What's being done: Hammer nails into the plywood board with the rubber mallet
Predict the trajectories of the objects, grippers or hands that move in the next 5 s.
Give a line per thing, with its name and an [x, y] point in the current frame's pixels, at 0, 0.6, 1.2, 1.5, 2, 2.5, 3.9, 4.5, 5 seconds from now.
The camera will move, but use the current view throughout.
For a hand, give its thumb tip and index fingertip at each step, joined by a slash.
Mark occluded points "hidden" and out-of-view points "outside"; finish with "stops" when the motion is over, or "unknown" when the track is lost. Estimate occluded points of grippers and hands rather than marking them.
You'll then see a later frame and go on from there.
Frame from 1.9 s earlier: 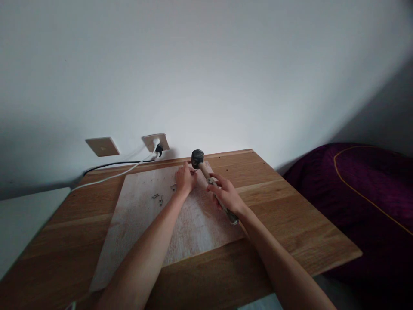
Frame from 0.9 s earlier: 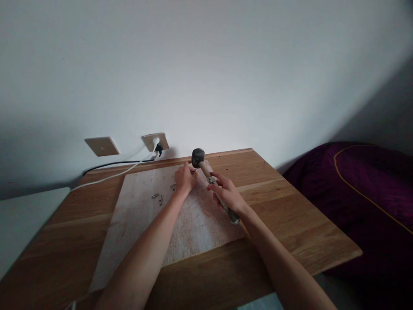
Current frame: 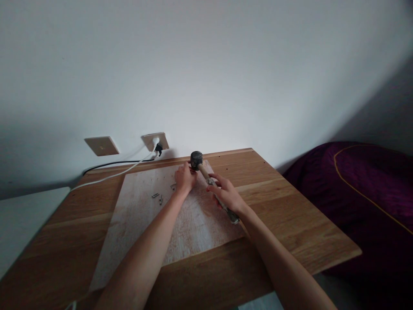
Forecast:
left hand: [192, 172]/[192, 168] [193, 173]/[192, 167] [192, 173]/[192, 168] [192, 173]/[192, 168] [192, 173]/[192, 167] [192, 173]/[191, 167] [193, 172]/[193, 163] [194, 173]/[193, 163] [183, 159]/[184, 156]

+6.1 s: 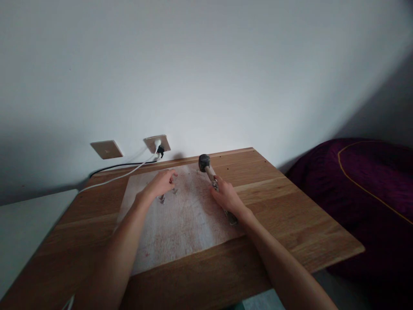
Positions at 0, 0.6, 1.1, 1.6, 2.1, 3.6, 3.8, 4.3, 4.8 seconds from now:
rubber mallet with wooden handle: [215, 183] [215, 183] [214, 183] [214, 183] [214, 183] [215, 183] [215, 183] [214, 183] [214, 175]
small metal nail: [176, 177] [189, 168] stops
left hand: [171, 184]/[179, 178] [187, 171]/[191, 168] [185, 172]/[190, 171] [188, 172]/[192, 168] [189, 173]/[190, 169] [189, 172]/[191, 171] [189, 172]/[192, 169] stops
right hand: [212, 187]/[210, 178] [212, 187]/[210, 179] [212, 187]/[211, 178] [212, 186]/[210, 178] [212, 187]/[210, 178] [212, 187]/[211, 177] [212, 186]/[211, 178] [212, 187]/[211, 178] [207, 179]/[208, 169]

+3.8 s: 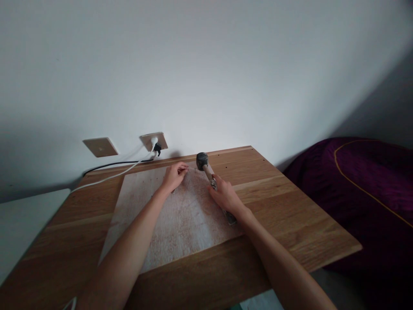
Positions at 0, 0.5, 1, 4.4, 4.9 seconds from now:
rubber mallet with wooden handle: [213, 182] [213, 182] [212, 174] hidden [200, 183]
right hand: [210, 185]/[209, 176] [210, 186]/[209, 176] [205, 178]/[206, 167] unknown

